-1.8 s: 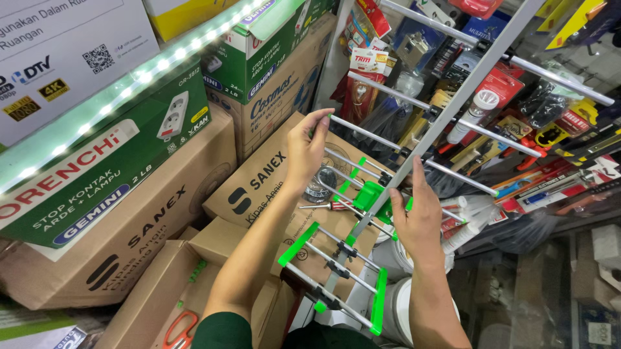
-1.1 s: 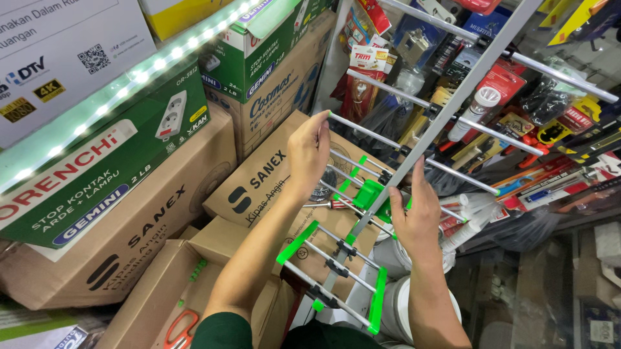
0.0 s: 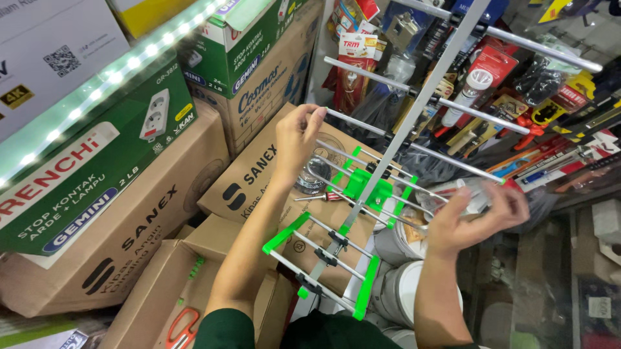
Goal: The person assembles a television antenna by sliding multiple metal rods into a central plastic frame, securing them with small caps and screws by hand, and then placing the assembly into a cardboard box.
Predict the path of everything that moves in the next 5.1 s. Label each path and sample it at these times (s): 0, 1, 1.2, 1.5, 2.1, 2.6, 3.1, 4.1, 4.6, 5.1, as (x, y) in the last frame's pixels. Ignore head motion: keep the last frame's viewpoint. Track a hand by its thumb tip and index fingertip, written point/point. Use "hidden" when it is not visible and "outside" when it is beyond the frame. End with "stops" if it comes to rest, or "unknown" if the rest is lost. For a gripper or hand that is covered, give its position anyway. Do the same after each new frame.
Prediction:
silver TV antenna with green plastic parts: (386, 161) (386, 165) (386, 165) (386, 163) (387, 164) (386, 162) (387, 163) (379, 166) (369, 179) (369, 179)
left hand: (322, 110)/(320, 111) (325, 123)/(315, 143) (323, 126)/(318, 144) (320, 127)/(310, 146) (300, 128)/(310, 141) (309, 136)/(313, 140) (310, 135)/(314, 142) (233, 171)/(233, 166) (341, 311)/(345, 307) (480, 307)/(491, 304)
right hand: (464, 186)/(483, 183) (452, 156)/(450, 157) (452, 165)/(456, 160) (449, 162)/(455, 158) (453, 162)/(456, 156) (464, 160)/(466, 160) (474, 160)/(470, 162) (415, 232)/(414, 228) (446, 312)/(447, 307) (501, 348)/(521, 338)

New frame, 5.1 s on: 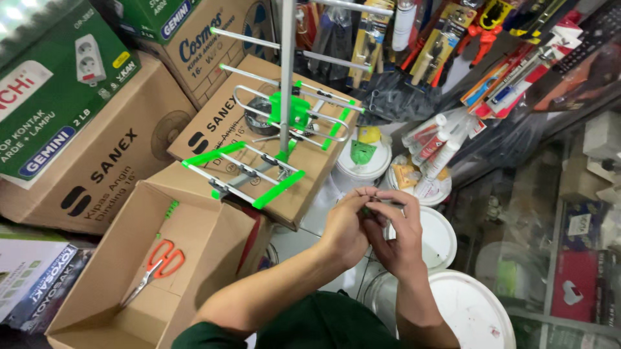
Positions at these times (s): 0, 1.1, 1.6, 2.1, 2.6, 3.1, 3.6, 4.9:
silver TV antenna with green plastic parts: (286, 97) (286, 97) (286, 97) (286, 97) (286, 97) (286, 97) (289, 95) (380, 157)
left hand: (365, 195)/(374, 192) (367, 221)/(378, 215) (335, 216)/(339, 208) (322, 209)/(328, 200) (315, 203)/(332, 196) (303, 204)/(315, 197) (308, 197)/(301, 173) (350, 268)/(352, 220)
right hand: (367, 220)/(373, 204) (387, 225)/(389, 222) (366, 194)/(359, 191) (323, 212)/(324, 205) (333, 215)/(332, 213) (320, 160)/(316, 156) (270, 87)/(292, 86) (362, 149)/(381, 152)

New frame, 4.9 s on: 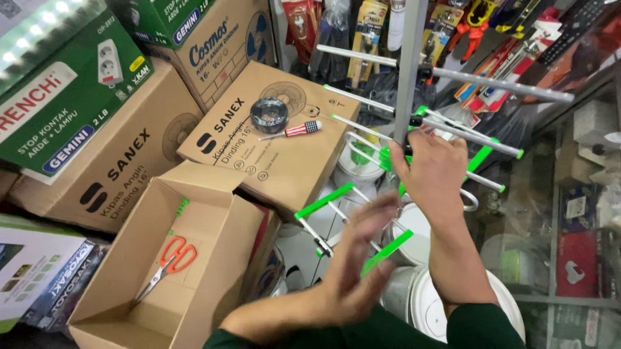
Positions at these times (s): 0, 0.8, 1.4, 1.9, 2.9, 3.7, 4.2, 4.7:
silver TV antenna with green plastic parts: (403, 150) (388, 166) (382, 173) (393, 176) (402, 164) (409, 169) (409, 160) (402, 160)
left hand: (391, 263)/(390, 214) (359, 128)/(370, 136) (364, 134)/(372, 141) (404, 150)/(413, 151) (404, 132)/(414, 142) (350, 154)/(357, 147) (365, 194)/(367, 184) (402, 162)/(388, 140)
right hand: (389, 142)/(408, 145) (382, 184)/(393, 175) (478, 220)/(468, 213) (453, 188)/(452, 180) (414, 135)/(414, 130) (428, 122)/(428, 120) (416, 115)/(423, 122) (414, 118)/(423, 120)

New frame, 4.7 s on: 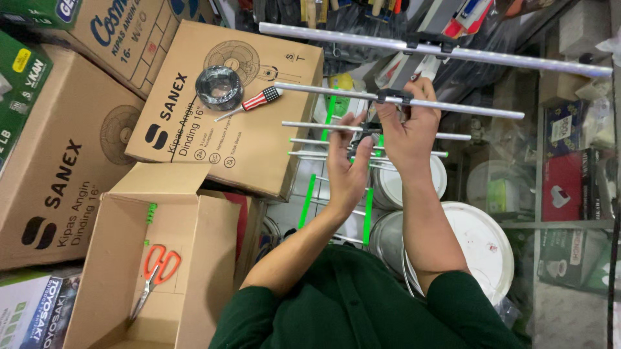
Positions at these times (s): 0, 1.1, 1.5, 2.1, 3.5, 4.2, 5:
silver TV antenna with green plastic parts: (371, 131) (347, 135) (341, 134) (339, 137) (338, 139) (339, 142) (350, 142)
left hand: (369, 142)/(351, 116) (352, 120)/(353, 109) (347, 117)/(349, 106) (345, 116)/(349, 106) (341, 116)/(346, 108) (343, 117)/(348, 110) (358, 121)/(360, 113)
right hand: (376, 95)/(388, 94) (447, 134)/(445, 122) (458, 121)/(456, 114) (451, 118)/(445, 111) (445, 119)/(445, 118) (454, 126)/(445, 121) (459, 121)/(439, 133)

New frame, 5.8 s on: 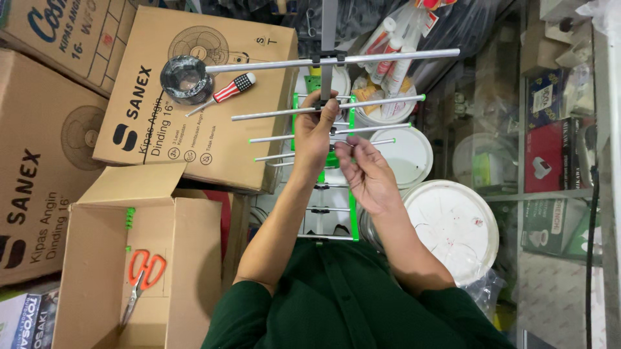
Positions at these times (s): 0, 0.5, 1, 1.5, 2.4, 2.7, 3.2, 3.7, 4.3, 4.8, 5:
silver TV antenna with green plastic parts: (328, 126) (332, 125) (334, 124) (338, 123) (351, 118) (364, 116) (367, 121) (369, 123) (376, 129) stops
small green end cap: (422, 98) (426, 99) (430, 98) (436, 99) (449, 118) (457, 93) (470, 109) (468, 121) (474, 137) (479, 131) (479, 131)
small green end cap: hidden hidden hidden hidden hidden hidden hidden hidden (300, 126) (285, 109) (292, 110)
left hand: (335, 103)/(335, 95) (339, 104)/(339, 94) (341, 103)/(342, 91) (344, 102)/(346, 90) (355, 106)/(354, 94) (354, 131)/(349, 109) (351, 122)/(357, 123) (352, 126)/(358, 129) (300, 128)/(299, 124) (284, 114)/(285, 108) (287, 115)/(291, 106)
right hand: (360, 148)/(352, 142) (365, 150)/(357, 140) (380, 139)/(367, 124) (357, 132)/(357, 125) (345, 132)/(347, 124) (356, 124)/(358, 116) (358, 127)/(362, 123) (361, 128)/(360, 124) (375, 127)/(374, 120) stops

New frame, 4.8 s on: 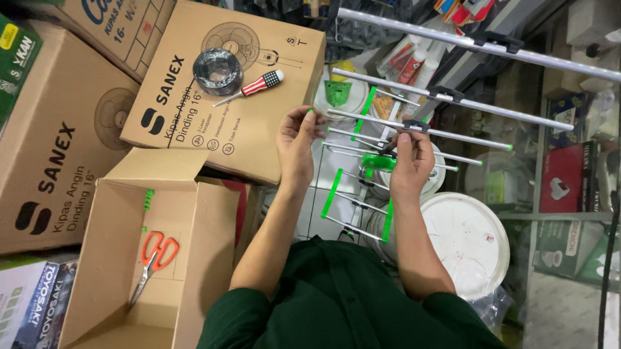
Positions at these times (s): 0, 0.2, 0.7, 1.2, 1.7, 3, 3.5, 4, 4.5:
silver TV antenna with green plastic parts: (400, 141) (399, 141) (397, 141) (396, 140) (399, 138) (383, 124) (370, 120) stops
small green end cap: (510, 147) (510, 148) (507, 145) (503, 147) (502, 148) (493, 135) (480, 108) (476, 117) (474, 122)
small green end cap: (310, 111) (317, 112) (323, 109) (328, 112) (324, 106) (315, 73) (296, 65) (298, 63) (302, 66)
left hand: (309, 116)/(310, 109) (312, 116)/(316, 107) (318, 113)/(323, 105) (319, 113)/(330, 107) (319, 104)/(339, 106) (380, 128)/(386, 121) (367, 117)/(371, 112) (368, 120)/(370, 119) (367, 121)/(370, 121)
right hand: (404, 137)/(402, 131) (404, 137)/(402, 130) (401, 137)/(400, 130) (403, 139)/(402, 132) (397, 138)/(398, 129) (383, 122)/(384, 107) (392, 131)/(393, 120) (388, 134)/(391, 130) (384, 133)/(388, 132)

